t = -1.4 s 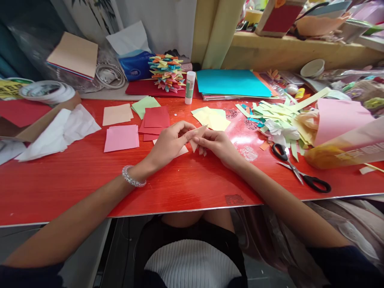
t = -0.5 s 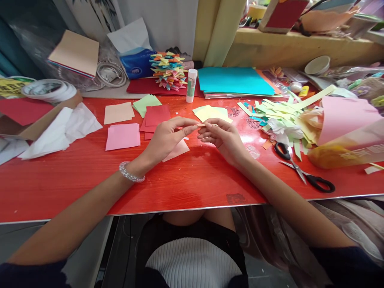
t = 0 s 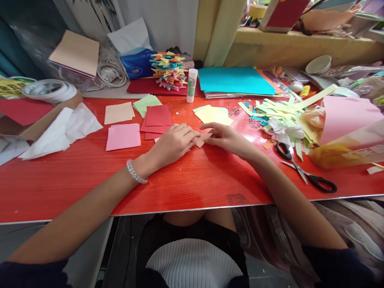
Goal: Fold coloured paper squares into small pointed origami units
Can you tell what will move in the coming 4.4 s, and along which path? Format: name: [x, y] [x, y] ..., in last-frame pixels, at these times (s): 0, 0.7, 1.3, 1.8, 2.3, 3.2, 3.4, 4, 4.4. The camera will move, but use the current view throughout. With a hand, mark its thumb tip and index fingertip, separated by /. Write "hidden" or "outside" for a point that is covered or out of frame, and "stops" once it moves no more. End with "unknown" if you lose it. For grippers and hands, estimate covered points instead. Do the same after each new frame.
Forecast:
peach origami paper piece: [202, 139] [201, 141] [200, 141] [199, 141] [199, 140] [199, 130] [201, 130] [202, 126] [201, 132]
left hand: [197, 142]/[200, 140] [198, 142]/[196, 142] [197, 139]/[197, 140] [196, 136]/[196, 140] [195, 135]/[195, 139] [197, 132]/[197, 131] [199, 134]/[200, 133] [202, 128]/[200, 132] [199, 130]/[196, 138]
right hand: [205, 139]/[200, 132] [203, 140]/[200, 140] [202, 137]/[203, 140] [201, 137]/[202, 140] [202, 136]/[203, 140] [200, 135]/[204, 130] [201, 130]/[205, 134] [204, 126]/[204, 134] [200, 131]/[203, 135]

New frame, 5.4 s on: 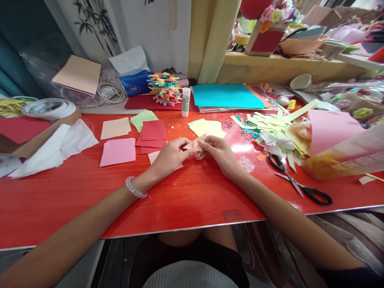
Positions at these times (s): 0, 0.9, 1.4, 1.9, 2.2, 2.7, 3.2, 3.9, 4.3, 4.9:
left hand: [198, 150]/[190, 155] [197, 143]/[194, 149] [197, 144]/[193, 151] [198, 146]/[185, 152] [197, 145]/[187, 154] [198, 148]/[191, 154] [197, 148]/[190, 155] [191, 150]/[193, 145] [192, 149]/[193, 147] [196, 149]/[192, 153]

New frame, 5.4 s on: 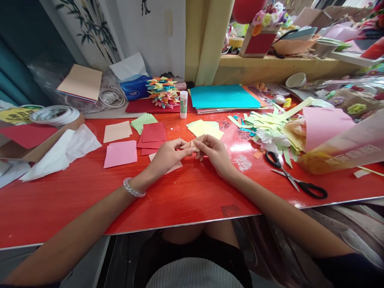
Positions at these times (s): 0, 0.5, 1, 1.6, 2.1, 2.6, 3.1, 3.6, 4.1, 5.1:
peach origami paper piece: [191, 146] [190, 143] [193, 139] [188, 141] [189, 143] [181, 133] [182, 136] [184, 137] [181, 134] [179, 144]
left hand: [196, 148]/[192, 153] [195, 146]/[193, 151] [191, 142]/[187, 137] [187, 139]/[188, 142] [187, 140]/[187, 143] [180, 133]/[175, 129] [183, 136]/[180, 133] [186, 137]/[184, 141] [181, 134]/[180, 138] [178, 137]/[179, 131]
right hand: [194, 140]/[200, 148] [193, 141]/[200, 148] [197, 134]/[200, 143] [193, 139]/[195, 144] [192, 139]/[194, 145] [182, 131]/[186, 134] [184, 135]/[188, 140] [185, 134]/[188, 141] [181, 136]/[185, 144] [178, 146]/[181, 155]

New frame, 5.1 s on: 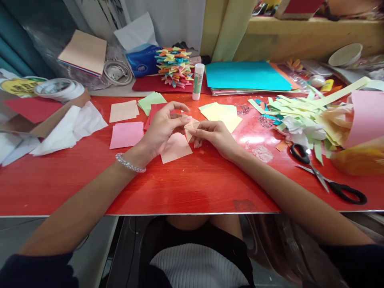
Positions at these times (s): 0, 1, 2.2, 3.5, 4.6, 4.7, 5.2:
left hand: [190, 119]/[191, 112] [198, 126]/[205, 109] [198, 119]/[195, 119] [192, 124]/[190, 127] [198, 124]/[192, 132] [198, 124]/[192, 130] [192, 120]/[189, 125]
right hand: [190, 129]/[192, 139] [194, 124]/[188, 131] [189, 127]/[188, 133] [198, 119]/[200, 125] [194, 119]/[195, 125] [195, 120]/[196, 126] [190, 131]/[194, 135]

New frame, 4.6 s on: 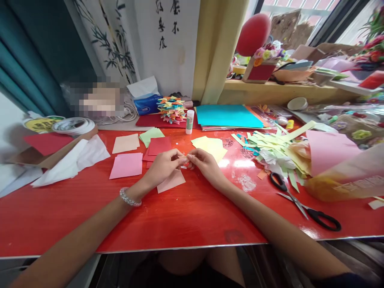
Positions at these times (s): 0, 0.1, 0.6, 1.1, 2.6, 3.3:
right hand: [187, 153]/[188, 157] [188, 154]/[189, 158] [184, 162]/[188, 166] [183, 161]/[184, 170] [184, 166]/[190, 177] [188, 165]/[189, 175]

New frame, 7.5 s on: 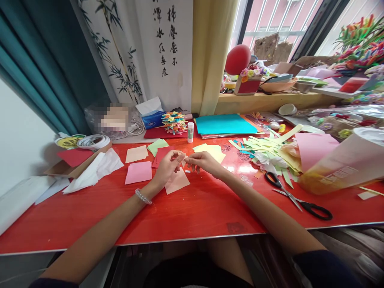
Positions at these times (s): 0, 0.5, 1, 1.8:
peach origami paper piece: [184, 160] [183, 160] [183, 158] [188, 145]
left hand: [185, 154]/[184, 159] [185, 156]/[184, 162] [185, 155]/[183, 161] [192, 149]/[191, 147]
right hand: [185, 160]/[187, 167] [183, 160]/[187, 166] [185, 157]/[188, 165] [217, 143]/[225, 133]

